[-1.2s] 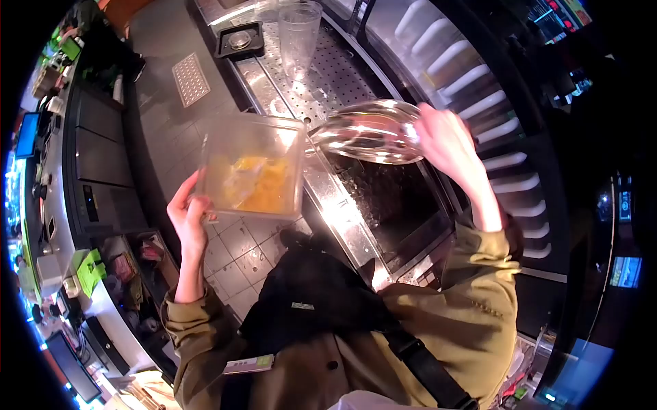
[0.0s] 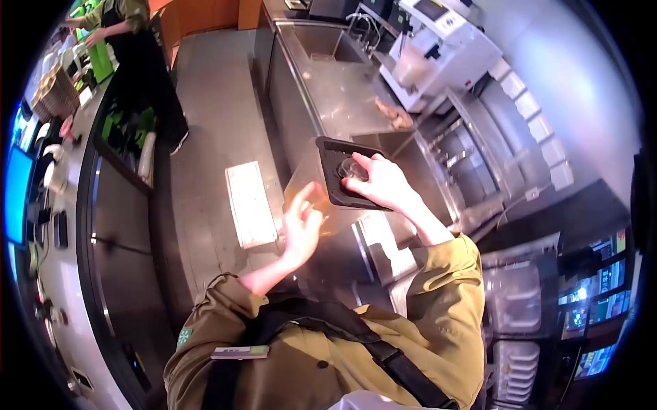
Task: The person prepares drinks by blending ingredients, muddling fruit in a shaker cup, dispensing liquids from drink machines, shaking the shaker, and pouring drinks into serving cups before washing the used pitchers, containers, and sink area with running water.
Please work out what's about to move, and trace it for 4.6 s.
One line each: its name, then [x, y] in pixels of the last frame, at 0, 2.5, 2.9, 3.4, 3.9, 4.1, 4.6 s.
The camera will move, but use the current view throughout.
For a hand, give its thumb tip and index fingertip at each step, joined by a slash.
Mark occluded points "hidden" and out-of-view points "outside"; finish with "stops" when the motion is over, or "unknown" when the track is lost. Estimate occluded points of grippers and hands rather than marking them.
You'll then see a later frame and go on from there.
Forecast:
clear blender jar with yellow fruit: [318, 187] outside outside hidden hidden hidden hidden
left hand: [316, 214]/[313, 185] outside outside [367, 2]/outside [447, 292]/[454, 299] [475, 382]/[484, 381] [479, 385]/[492, 375]
right hand: [348, 184]/[358, 155] outside [387, 0]/[395, 1] [309, 98]/[319, 107] [366, 312]/[368, 309] outside [452, 405]/[452, 401]

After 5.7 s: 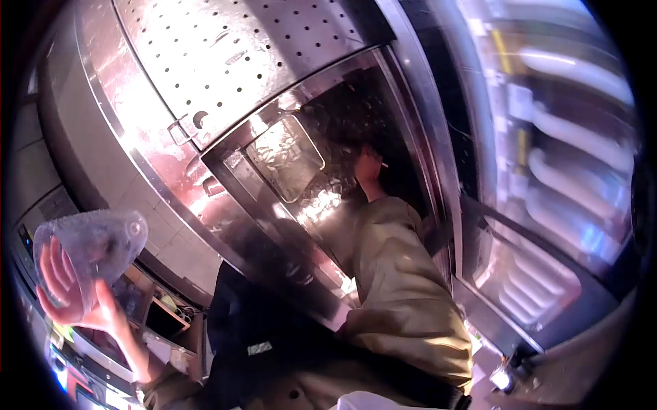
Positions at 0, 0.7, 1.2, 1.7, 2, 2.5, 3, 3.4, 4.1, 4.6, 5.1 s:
metal ice scoop: hidden [369, 201] [414, 252] [302, 198] hidden hidden hidden hidden hidden hidden hidden
clear shaker cup: [90, 251] [107, 231] [306, 304] outside [367, 403] [396, 395] [432, 375] [437, 370] [451, 358] stops
black-handled tongs: hidden hidden hidden hidden hidden hidden [447, 335] [463, 326] [462, 357] [465, 323] [465, 357]
left hand: [92, 278]/[36, 285] [219, 275]/[252, 237] unknown
right hand: [359, 154]/[363, 150] [411, 210]/[406, 210] [449, 270]/[437, 256] [320, 180]/[323, 183] [379, 389]/[382, 378] [407, 378]/[408, 375] [446, 343]/[450, 341] [467, 333]/[463, 336] [465, 367]/[462, 366] [465, 333]/[465, 332] [466, 367]/[469, 363]

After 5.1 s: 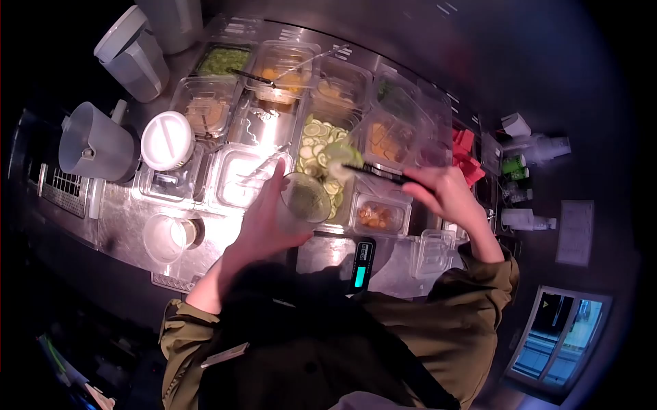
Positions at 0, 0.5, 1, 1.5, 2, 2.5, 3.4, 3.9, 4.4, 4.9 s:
clear shaker cup: [303, 200] [268, 327] [49, 288] [45, 226] [40, 232] [41, 228] stops
black-handled tongs: [375, 172] [336, 208] [287, 214] stops
translucent white muddler: [95, 197] [94, 190] [93, 184] hidden hidden [26, 228] [30, 233] [26, 227] [27, 226] [25, 222]
left hand: [310, 230]/[280, 161] [283, 349]/[236, 320] [60, 300]/[36, 290] [54, 253]/[39, 207] [45, 236]/[35, 209] [45, 241]/[41, 218] [43, 237]/[38, 216] [44, 238]/[42, 215] [44, 236]/[40, 211] [45, 234]/[42, 209]
right hand: [406, 191]/[408, 170] [335, 206]/[349, 202] [91, 217]/[86, 209] unknown

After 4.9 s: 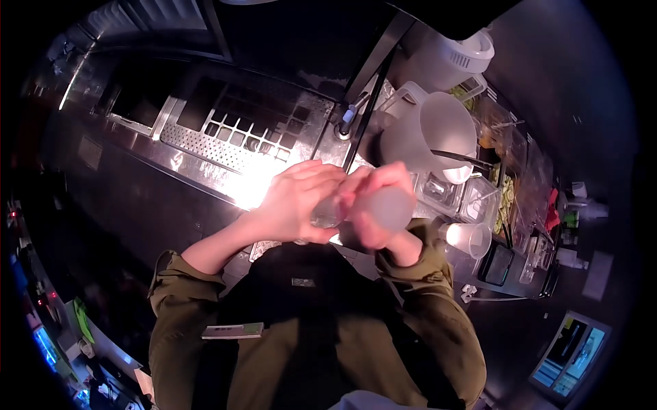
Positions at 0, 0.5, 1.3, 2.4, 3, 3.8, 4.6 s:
translucent white muddler: [370, 209] [370, 208] [380, 213] [389, 210] [460, 242] [435, 210] [514, 264]
left hand: [330, 225]/[342, 184] [334, 223]/[345, 181] [337, 225]/[348, 185] [335, 229]/[343, 191] [337, 230]/[344, 193] [338, 229]/[341, 190] [329, 267]/[296, 199]
right hand: [352, 215]/[360, 188] [351, 230]/[365, 214] [365, 214]/[382, 191] [357, 218]/[362, 197] [408, 224]/[411, 198] [421, 222]/[408, 206] [553, 306]/[575, 266]

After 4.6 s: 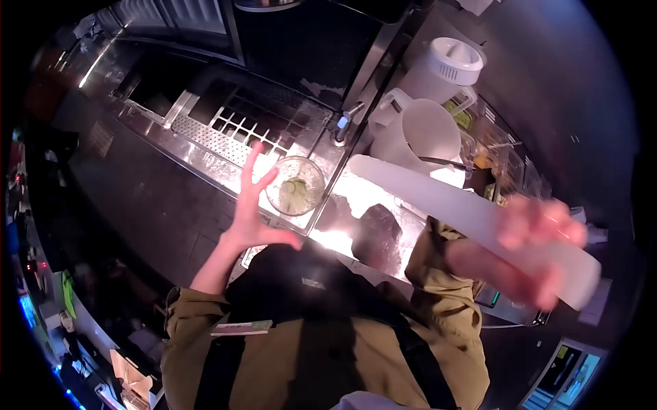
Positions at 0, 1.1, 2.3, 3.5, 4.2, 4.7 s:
clear shaker cup: [295, 187] [259, 48] [249, 45] [272, 81] stops
translucent white muddler: [472, 217] [334, 166] stops
left hand: [303, 244]/[276, 167] [275, 31]/outside [269, 25]/outside [280, 72]/[262, 32] [369, 284]/[377, 283] [439, 387]/[442, 388]

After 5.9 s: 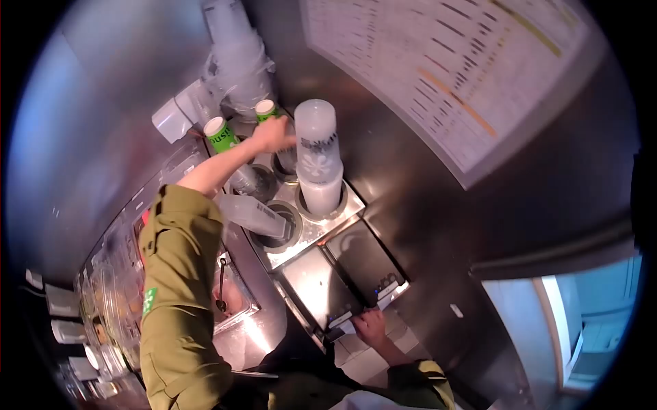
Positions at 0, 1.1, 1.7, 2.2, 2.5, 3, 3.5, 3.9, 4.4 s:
tall frosted serving cup with logo: hidden [183, 151] [121, 383] outside [136, 408] [97, 396] [84, 383] stops
white and green order label: [365, 311] [357, 315] hidden outside hidden hidden hidden hidden hidden
small clear plastic cup: [107, 389] [107, 389] [107, 389] [107, 389] [107, 389] [99, 409] hidden hidden hidden
left hand: [294, 142]/[283, 124] [134, 251]/[110, 227] unknown
right hand: [355, 323]/[353, 319] [379, 307]/[384, 304] unknown

